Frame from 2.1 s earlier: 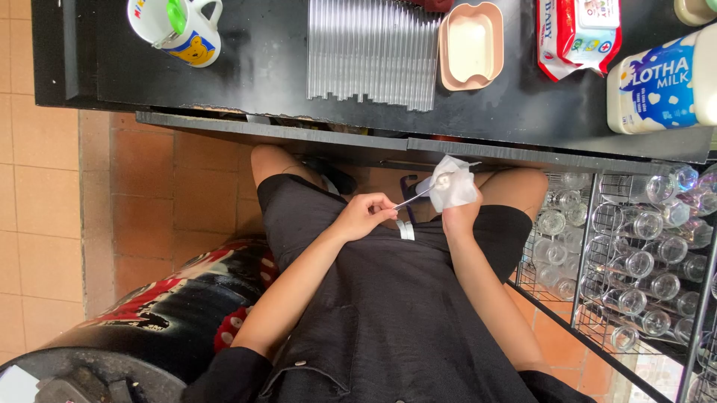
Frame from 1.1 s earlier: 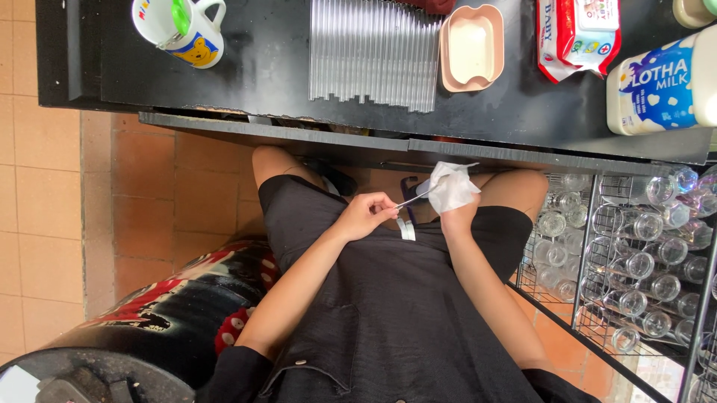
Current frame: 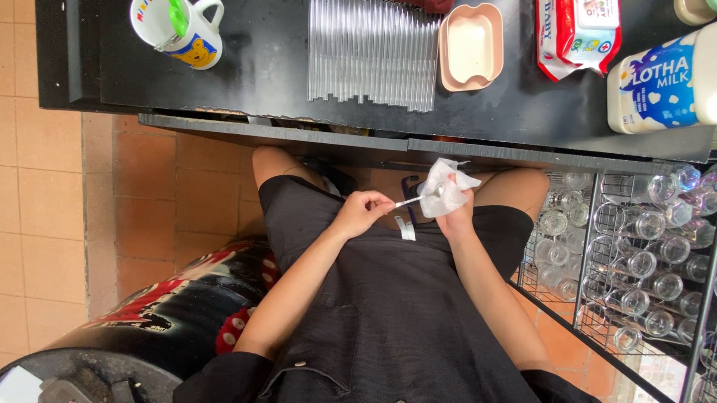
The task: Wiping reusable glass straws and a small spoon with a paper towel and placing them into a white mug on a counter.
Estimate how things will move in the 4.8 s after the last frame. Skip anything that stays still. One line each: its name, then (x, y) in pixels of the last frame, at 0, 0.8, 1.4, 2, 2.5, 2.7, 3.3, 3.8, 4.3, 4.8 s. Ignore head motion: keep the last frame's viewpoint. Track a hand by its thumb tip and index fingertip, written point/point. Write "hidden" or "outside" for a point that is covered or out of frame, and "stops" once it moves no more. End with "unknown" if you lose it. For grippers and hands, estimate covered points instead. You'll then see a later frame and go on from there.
small metal spoon: (420, 198) (421, 197) (423, 200) (416, 220) (413, 222) (414, 222) (426, 217) (432, 202) (423, 186) (428, 191)
white paper towel: (445, 188) (422, 196) (438, 194) (449, 204) (436, 206) (448, 204) (466, 205) (440, 195) (432, 197) (449, 188)
left hand: (393, 207)/(394, 206) (396, 209)/(399, 207) (397, 213)/(398, 210) (404, 228)/(403, 224) (410, 227)/(410, 220) (410, 227)/(409, 221) (412, 222)/(409, 219) (410, 213)/(409, 210) (397, 204)/(397, 200) (399, 206)/(399, 203)
right hand: (453, 176)/(443, 171) (442, 177)/(421, 168) (462, 172)/(436, 172) (492, 180)/(467, 190) (477, 195)/(443, 196) (494, 202)/(463, 190) (506, 201)/(484, 195) (496, 190)/(449, 177) (471, 180)/(439, 171) (456, 183)/(450, 171)

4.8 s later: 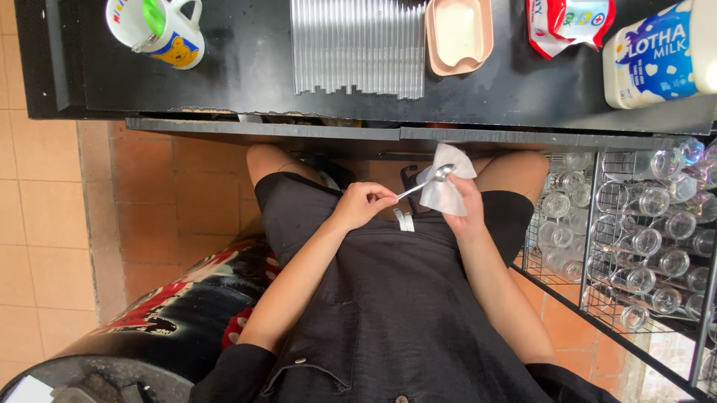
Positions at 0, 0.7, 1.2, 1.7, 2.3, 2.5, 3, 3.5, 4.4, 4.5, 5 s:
small metal spoon: (423, 185) (420, 202) (418, 180) (408, 172) (415, 174) (412, 183) (415, 179) (373, 166) (280, 64) (280, 59) (285, 58)
white paper towel: (446, 181) (437, 193) (425, 185) (436, 178) (438, 177) (438, 181) (421, 184) (440, 181) (429, 184) stops
left hand: (395, 202)/(395, 199) (398, 213)/(399, 210) (390, 195)/(390, 192) (386, 188)/(386, 185) (387, 191)/(387, 189) (391, 196)/(391, 194) (391, 197)/(392, 195) (340, 191)/(341, 187) (270, 109)/(264, 104) (269, 105)/(261, 95) (160, 79)/(119, 50)
right hand: (452, 175)/(446, 164) (476, 160)/(445, 175) (435, 177)/(436, 147) (459, 162)/(440, 155) (439, 166)/(432, 163) (438, 166)/(431, 164) (421, 175)/(416, 173) (445, 172)/(439, 160) (430, 176)/(424, 167) (429, 178)/(422, 169) (427, 178)/(419, 171)

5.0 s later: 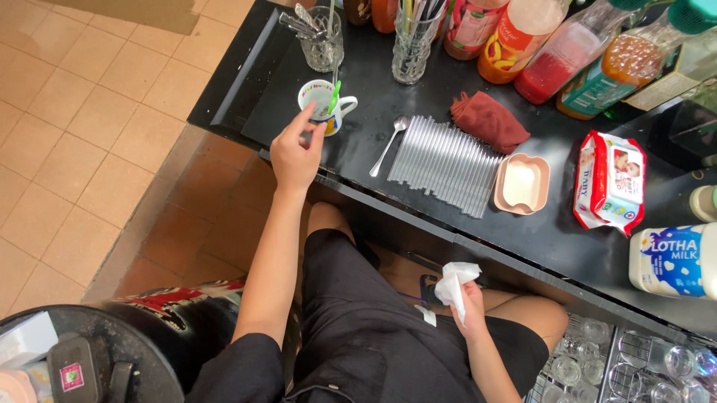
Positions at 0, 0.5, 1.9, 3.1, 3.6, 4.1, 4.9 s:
white paper towel: (455, 287) (451, 286) (454, 285) (475, 287) (476, 289) (469, 289) (477, 288)
thin metal tweezers: hidden hidden (436, 279) (447, 276) (452, 280) stops
left hand: (322, 127)/(310, 102) (305, 155)/(309, 160) (426, 280)/(430, 279) (427, 275)/(427, 278) (432, 286)/(432, 279) (430, 289)/(430, 283) (428, 290)/(431, 284)
right hand: (457, 279)/(450, 271) (453, 280)/(446, 273) (453, 278)/(448, 274) (480, 279)/(476, 273) (480, 280)/(474, 278) (471, 281)/(464, 280) (479, 277)/(474, 275)

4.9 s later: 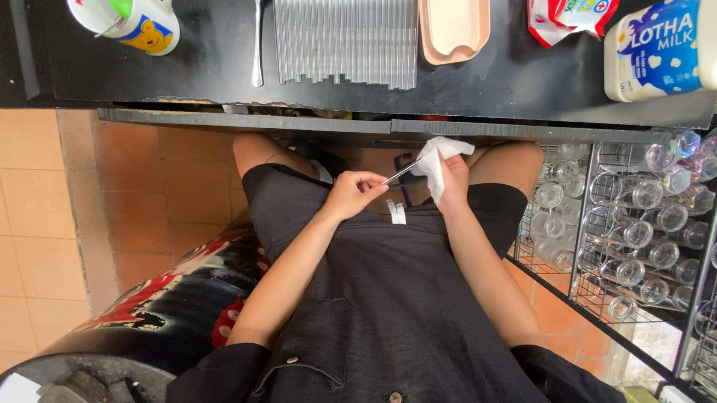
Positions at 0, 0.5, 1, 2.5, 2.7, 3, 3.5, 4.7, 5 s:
white paper towel: (438, 162) (433, 162) (411, 176) (439, 162) (407, 171) (436, 168) (419, 173) (428, 166) (409, 171)
thin metal tweezers: (407, 170) (401, 168) (417, 163) (408, 163) (417, 158) (404, 167) (396, 171) (398, 172) (422, 164)
left hand: (385, 189)/(386, 181) (380, 176)/(383, 177) (383, 182)/(384, 178) (376, 170)/(380, 170) (384, 179)/(387, 178) stops
right hand: (436, 150)/(431, 150) (436, 154)/(427, 154) (410, 168)/(403, 168) (441, 152)/(437, 145) (406, 168)/(399, 167) (442, 155)/(433, 149) (420, 161)/(416, 159) (429, 156)/(426, 154) (398, 175)/(397, 170)

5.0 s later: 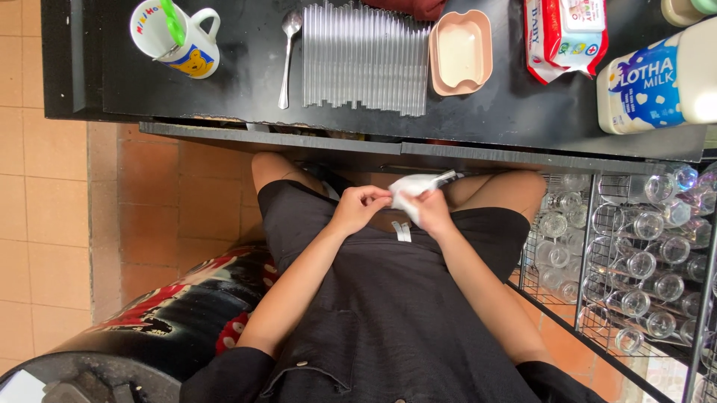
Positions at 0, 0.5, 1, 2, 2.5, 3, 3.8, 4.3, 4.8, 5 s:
white paper towel: (413, 191) (440, 185) (419, 194) (412, 196) (408, 196) (412, 195) (439, 193) (445, 195) (451, 191) (459, 190)
thin metal tweezers: (426, 186) (384, 180) (253, 71) (278, 59) stops
green-handled scissors: (174, 25) (174, 25) (174, 25) (174, 25) (145, 19) (225, 53) (416, 204) (414, 201) (416, 203) (406, 183)
left hand: (388, 201)/(391, 194) (350, 202)/(351, 192) (234, 114)/(227, 111) (225, 81)/(202, 74) (147, 12)/(139, 11) (205, 93)/(199, 99) (391, 201)/(392, 210) (384, 196)/(387, 204) (390, 203)/(394, 212) (389, 204)/(390, 209)
right hand: (403, 195)/(401, 191) (440, 174)/(435, 169) (414, 189)/(406, 185) (408, 189)/(400, 186) (404, 190)/(398, 187) (412, 185)/(403, 183) (445, 180)/(431, 174) (453, 182)/(434, 172) (461, 175)/(446, 171) (475, 173)/(454, 165)

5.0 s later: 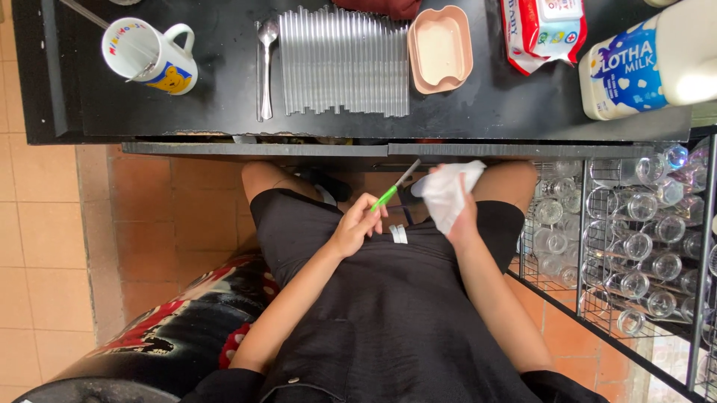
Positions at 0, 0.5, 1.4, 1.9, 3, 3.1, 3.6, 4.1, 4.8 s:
white paper towel: (448, 191) (427, 196) (418, 195) (420, 196) (440, 188) (442, 187) (411, 198) (384, 219) (385, 233)
green-handled scissors: (394, 188) (406, 205) (407, 201) (406, 203) (413, 202) (415, 203) (276, 151) (217, 106) (218, 118)
left hand: (379, 210)/(380, 215) (399, 246)/(402, 224) (402, 249)/(402, 220) (400, 246)/(402, 222) (401, 244)/(404, 223) (401, 236)/(406, 224) (291, 191)/(286, 176) (239, 134)/(214, 119) (49, 51)/(27, 35)
right hand: (463, 173)/(442, 167) (425, 187)/(408, 181) (414, 191)/(398, 183) (418, 201)/(407, 179) (439, 181)/(425, 175) (446, 178)/(432, 171) (411, 188)/(399, 184) (381, 214)/(368, 214) (386, 220)/(369, 221)

